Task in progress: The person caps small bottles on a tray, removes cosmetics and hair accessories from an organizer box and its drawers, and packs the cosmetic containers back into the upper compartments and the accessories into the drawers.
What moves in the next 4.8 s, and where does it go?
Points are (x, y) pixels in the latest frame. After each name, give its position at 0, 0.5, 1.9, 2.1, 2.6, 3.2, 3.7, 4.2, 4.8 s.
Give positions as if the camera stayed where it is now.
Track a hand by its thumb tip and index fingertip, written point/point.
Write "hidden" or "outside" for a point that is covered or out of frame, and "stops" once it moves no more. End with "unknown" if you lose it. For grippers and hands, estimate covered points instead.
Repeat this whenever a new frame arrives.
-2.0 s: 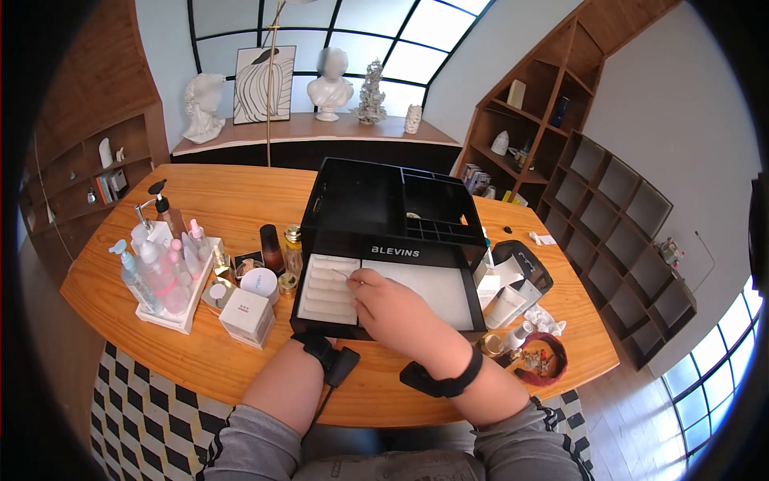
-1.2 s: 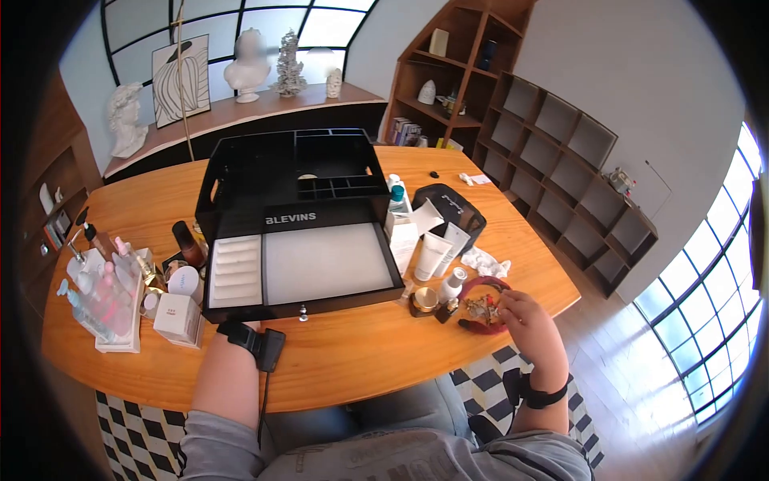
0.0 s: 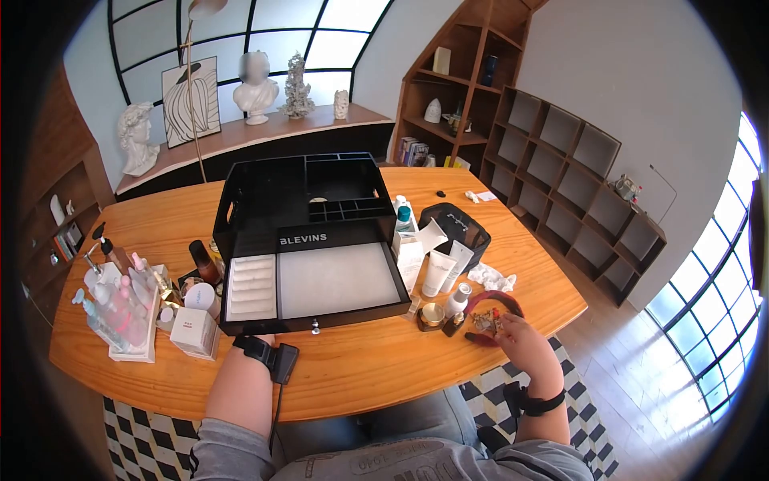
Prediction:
wide black drawer with white ring rolls: (314, 287) (314, 287) (314, 287) (314, 287) (310, 287) (305, 258) stops
right hand: (499, 337)/(500, 325) (500, 335)/(503, 321) (351, 352)/(324, 332) (348, 338)/(336, 329) (347, 325)/(344, 322) (342, 284)/(332, 262) (384, 288)/(374, 246) (345, 293)/(348, 278) (349, 309)/(353, 312)

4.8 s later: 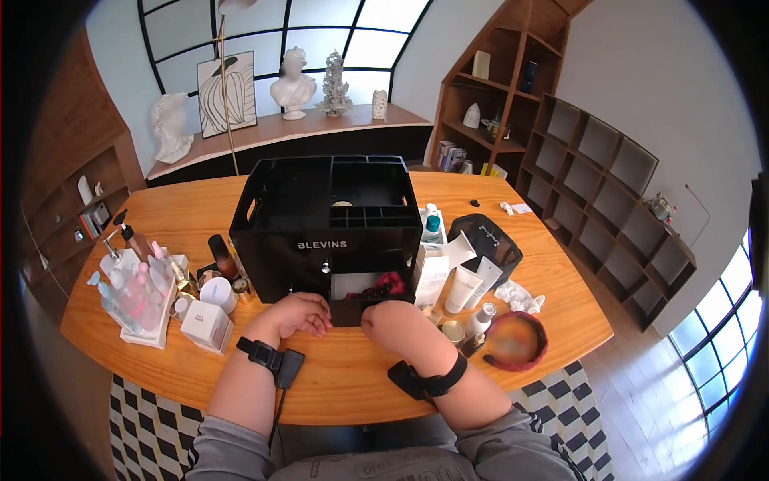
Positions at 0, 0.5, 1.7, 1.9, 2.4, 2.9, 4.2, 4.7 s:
small black drawer: (368, 295) (370, 305) (366, 312) (366, 312) (366, 312) (366, 312) (364, 291) (369, 290)
dark red bow hair clip: (380, 287) (380, 287) (369, 283) (355, 310) (415, 294) (511, 300) (513, 293) (513, 293)
left hand: (324, 310)/(328, 314) (324, 308)/(328, 311) (324, 306)/(327, 310) (323, 308)/(328, 311) (323, 308)/(328, 311) (324, 307)/(329, 312) (328, 308)/(331, 316) (310, 308)/(311, 311)
right hand: (365, 319)/(369, 322) (368, 353)/(374, 347) (350, 317)/(360, 313) (348, 307)/(358, 304) (438, 295)/(441, 292) (511, 301)/(517, 295) (358, 308)/(357, 288) (365, 299)/(363, 281)

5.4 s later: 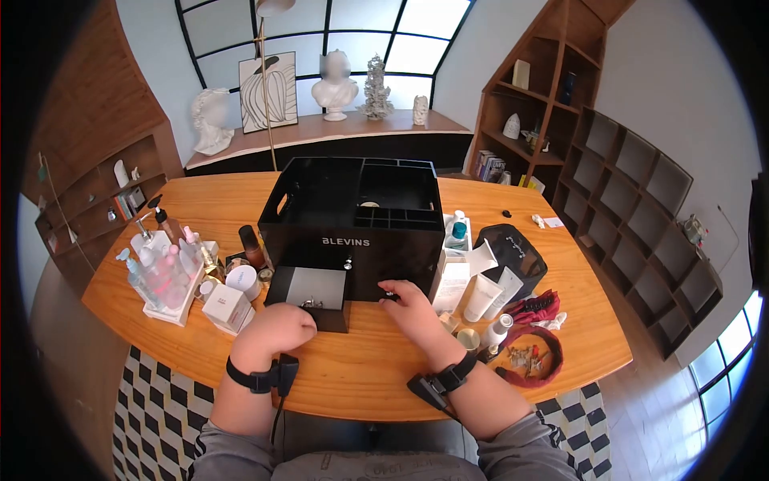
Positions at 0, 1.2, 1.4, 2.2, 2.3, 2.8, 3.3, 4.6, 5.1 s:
gold and red hair claw: (311, 303) hidden hidden hidden hidden (287, 300) (210, 297) (211, 339) (208, 334)
left hand: (310, 328)/(311, 329) (321, 317)/(316, 319) (321, 317)/(314, 321) (322, 317)/(313, 316) (322, 317)/(313, 316) (288, 276)/(291, 283) (188, 285)/(200, 276) (213, 345)/(214, 334) (237, 361)/(243, 346)

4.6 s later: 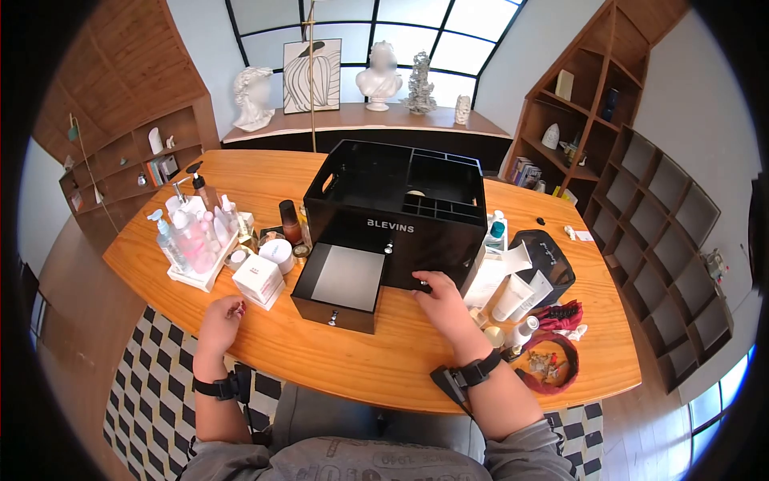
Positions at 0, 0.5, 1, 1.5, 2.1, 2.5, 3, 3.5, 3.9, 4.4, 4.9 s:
black cosmetic organizer box: (395, 213) (395, 213) (395, 213) (395, 213) (395, 213) (395, 213) (395, 213) (395, 213) (398, 203) (402, 196) (402, 197)
small black drawer: (341, 287) (341, 287) (340, 283) (347, 265) (350, 266) (360, 246) stops
left hand: (237, 313)/(240, 303) (263, 331)/(272, 317) (356, 330)/(352, 324) (357, 279)/(361, 277) (353, 270)/(361, 263) (352, 270)/(360, 264) (345, 267)/(353, 264) (345, 266)/(342, 260) (353, 265)/(348, 249) stops
right hand: (414, 294)/(416, 275) (414, 294)/(416, 275) (414, 293)/(416, 274) (414, 293)/(416, 274) (416, 292)/(417, 274) (416, 290)/(419, 273) (417, 289)/(419, 273) (425, 284)/(427, 270) (423, 268)/(428, 256) (422, 257)/(429, 247) (419, 261)/(426, 251)

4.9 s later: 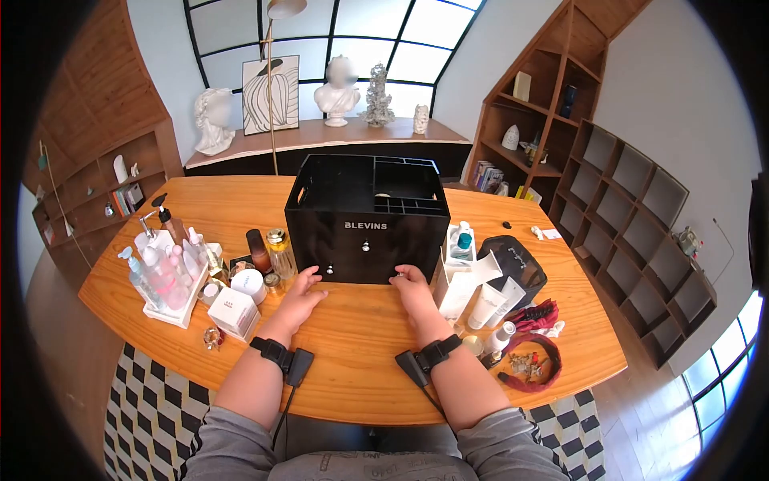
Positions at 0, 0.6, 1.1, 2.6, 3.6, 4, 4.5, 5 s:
black cosmetic organizer box: (367, 216) (367, 216) (367, 216) (367, 216) (369, 212) (365, 221) (364, 228) (359, 237)
left hand: (325, 292)/(317, 268) (326, 294)/(317, 268) (324, 293)/(317, 268) (282, 275)/(278, 265) (329, 287)/(336, 287) (330, 289)/(339, 290) (335, 296)/(345, 300) (331, 314)/(344, 317)
right hand: (390, 278)/(395, 268) (387, 280)/(394, 268) (387, 280)/(393, 268) (387, 280)/(393, 268) (352, 228)/(368, 218) (349, 236)/(367, 227) (348, 247)/(367, 236) (343, 259)/(363, 249)

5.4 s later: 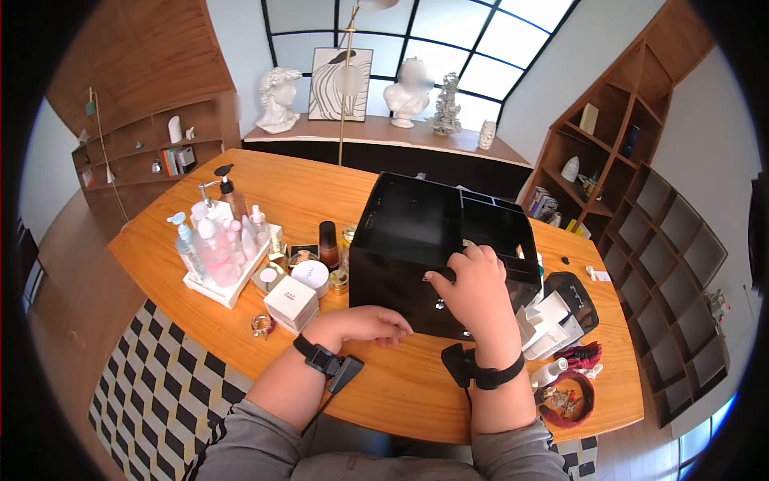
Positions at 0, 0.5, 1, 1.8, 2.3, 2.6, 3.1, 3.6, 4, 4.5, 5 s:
gold square bottle: (278, 250) (278, 250) (278, 250) (278, 250) (284, 247) (280, 247) (335, 152) (415, 215) (404, 207) (409, 200) (409, 200)
left hand: (401, 331)/(408, 335) (399, 331)/(410, 333) (399, 331)/(411, 334) (363, 315)/(378, 305) (280, 247)/(276, 230) (273, 245)/(270, 239) (309, 150)/(304, 139) (401, 204)/(399, 194) (387, 187)/(388, 180) (318, 183)/(313, 170) (286, 281)/(274, 280)

